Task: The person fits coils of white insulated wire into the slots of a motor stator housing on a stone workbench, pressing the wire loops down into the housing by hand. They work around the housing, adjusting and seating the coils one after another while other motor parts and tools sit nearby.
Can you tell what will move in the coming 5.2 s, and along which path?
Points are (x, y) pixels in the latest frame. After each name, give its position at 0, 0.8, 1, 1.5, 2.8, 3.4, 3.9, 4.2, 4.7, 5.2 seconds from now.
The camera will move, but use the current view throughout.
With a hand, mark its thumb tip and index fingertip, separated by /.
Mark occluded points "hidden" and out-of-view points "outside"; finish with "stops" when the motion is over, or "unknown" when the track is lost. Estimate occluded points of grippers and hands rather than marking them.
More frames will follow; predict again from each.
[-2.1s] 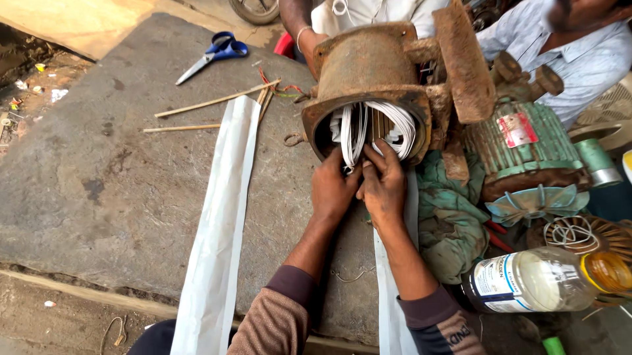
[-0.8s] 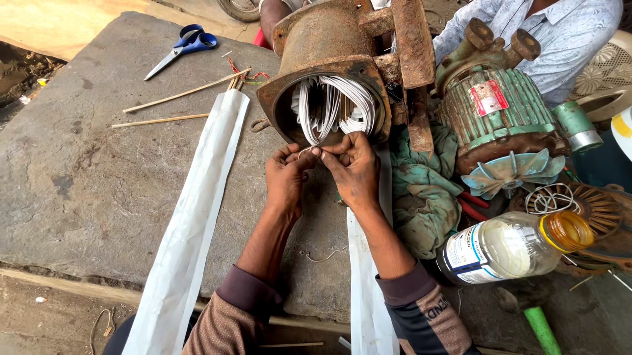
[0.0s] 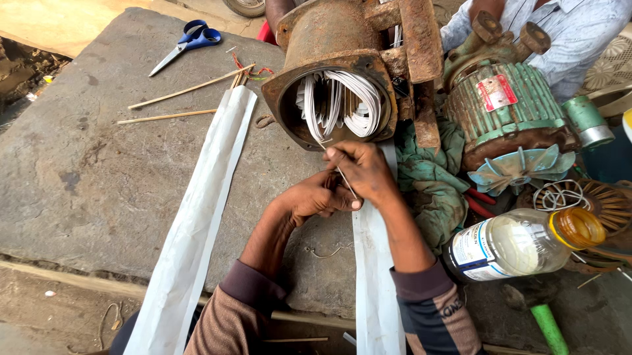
white insulated wire coil: (319, 110) (319, 110) (319, 110) (323, 110) (314, 113) (308, 114) (312, 112) (311, 117) (302, 112) (295, 109)
short white tie wire: (339, 170) (326, 149) (299, 201) (551, 140) (551, 140) (551, 140) (551, 140) (551, 140) hidden hidden
left hand: (356, 206)/(353, 183) (296, 137)/(288, 127) (299, 138)/(293, 127) (331, 147)/(324, 131) (321, 144)/(322, 121) (333, 139)/(315, 114) (323, 140)/(312, 112) (333, 136)/(323, 118) (326, 134)/(319, 128) (314, 136)/(314, 119)
right hand: (328, 157)/(326, 160) (328, 163)/(325, 173) (313, 199)/(308, 201) (333, 120)/(340, 131) (340, 140)/(345, 102) (332, 162)/(345, 116) (344, 155)/(343, 107) (343, 160)/(350, 103) (309, 166)/(331, 122) (304, 158)/(309, 128)

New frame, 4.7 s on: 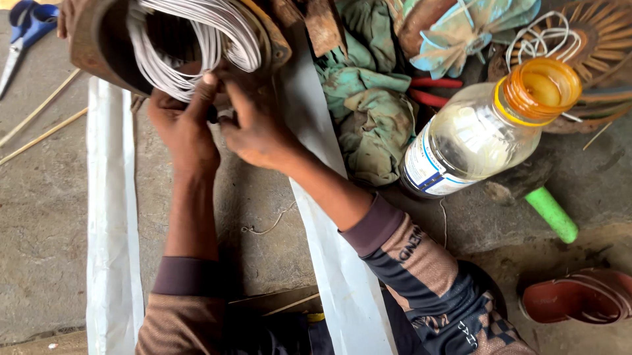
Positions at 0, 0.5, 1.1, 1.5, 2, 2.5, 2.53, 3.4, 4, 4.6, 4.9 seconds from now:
white insulated wire coil: (176, 61) (164, 61) (154, 64) (150, 65) (146, 65) (148, 70) (147, 69) (141, 68) (138, 65) (136, 65) (141, 68)
left hand: (211, 78)/(202, 73) (195, 87)/(186, 64) (200, 93)/(187, 70) (201, 102)/(187, 71) (188, 108)/(188, 80) (190, 94)/(197, 87) (189, 92)/(195, 88) (187, 111)/(197, 101) (188, 99)/(198, 95) (183, 88)/(188, 59) (194, 98)/(188, 67)
right hand: (224, 123)/(222, 59) (216, 117)/(201, 78) (208, 131)/(200, 89) (204, 140)/(201, 70) (209, 140)/(203, 85) (210, 135)/(219, 86) (209, 134)/(218, 88) (206, 124)/(208, 67) (181, 139)/(177, 85) (172, 126)/(171, 86) (185, 133)/(178, 87)

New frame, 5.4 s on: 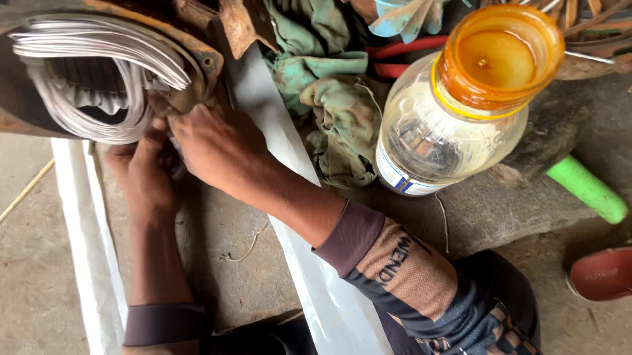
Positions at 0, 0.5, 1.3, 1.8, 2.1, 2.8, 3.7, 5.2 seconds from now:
white insulated wire coil: (91, 101) (90, 102) (90, 101) (93, 99) (97, 98) (103, 97) stops
left hand: (154, 122)/(161, 126) (134, 112)/(157, 123) (139, 116)/(159, 116) (134, 120)/(156, 149) (140, 122)/(161, 140) (145, 120)/(155, 128) (135, 111)/(164, 130) (155, 110)/(179, 116)
right hand: (186, 129)/(155, 89) (193, 134)/(182, 126) (171, 133)/(174, 126) (184, 135)/(170, 112) (181, 130)/(167, 107) (184, 129)/(176, 117) (177, 120)/(138, 64) (195, 133)/(193, 127)

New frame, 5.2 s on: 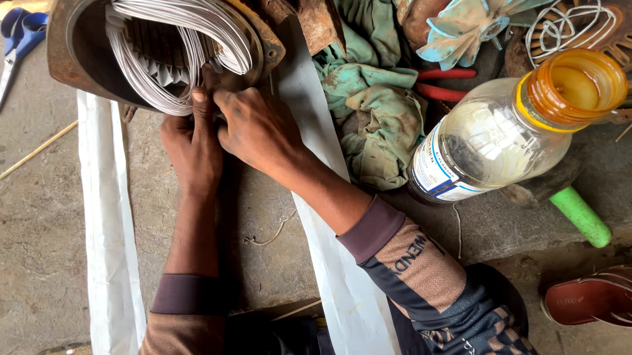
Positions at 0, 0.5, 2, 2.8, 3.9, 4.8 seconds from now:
left hand: (201, 92)/(216, 102) (198, 93)/(208, 84) (202, 90)/(215, 89) (202, 87)/(219, 82) (205, 86)/(216, 83) (201, 87)/(219, 104)
right hand: (230, 121)/(230, 115) (226, 121)/(230, 115) (227, 118)/(217, 85) (228, 122)/(230, 103) (230, 112)/(221, 63) (232, 118)/(216, 68)

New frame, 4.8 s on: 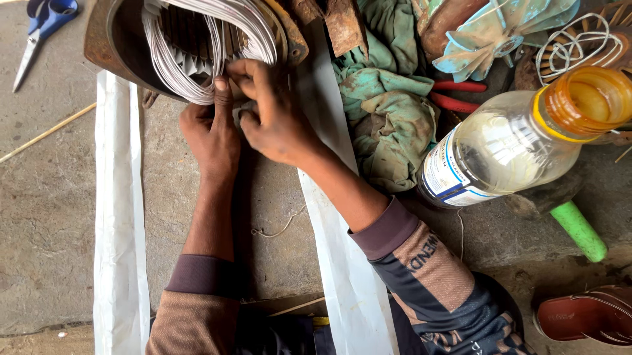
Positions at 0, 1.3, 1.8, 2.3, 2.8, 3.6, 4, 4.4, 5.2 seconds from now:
left hand: (222, 81)/(236, 99) (219, 87)/(221, 87) (222, 83)/(226, 82) (222, 86)/(225, 83) (212, 88)/(221, 87) (213, 90)/(223, 90) (216, 89)/(226, 100) (223, 84)/(230, 81) (213, 85)/(221, 93)
right hand: (248, 113)/(238, 64) (258, 123)/(243, 87) (250, 124)/(229, 57) (250, 132)/(236, 67) (249, 137)/(232, 76) (254, 139)/(232, 77) (252, 139)/(231, 73) (251, 127)/(235, 70) (248, 124)/(225, 73)

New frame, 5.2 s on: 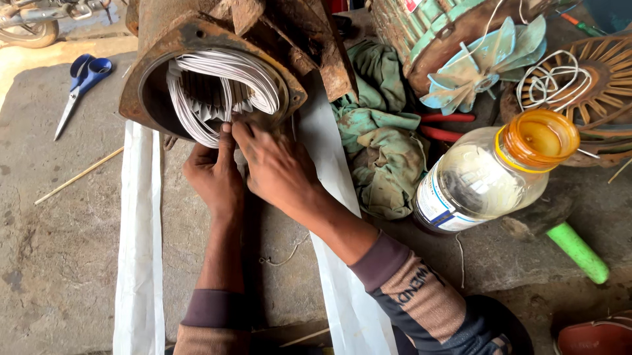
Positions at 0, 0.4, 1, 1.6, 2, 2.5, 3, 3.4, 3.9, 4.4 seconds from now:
left hand: (225, 128)/(232, 135) (229, 132)/(228, 125) (226, 127)/(238, 140) (230, 118)/(242, 136) (232, 120)/(243, 133) (227, 121)/(241, 140) (221, 126)/(235, 138) (213, 125)/(235, 143) (213, 124)/(235, 145) (217, 123)/(236, 139)
right hand: (256, 160)/(236, 118) (255, 159)/(240, 117) (255, 160)/(243, 120) (258, 167)/(244, 121) (262, 171)/(245, 119) (262, 182)/(244, 129) (259, 165)/(239, 120) (255, 169)/(239, 132) stops

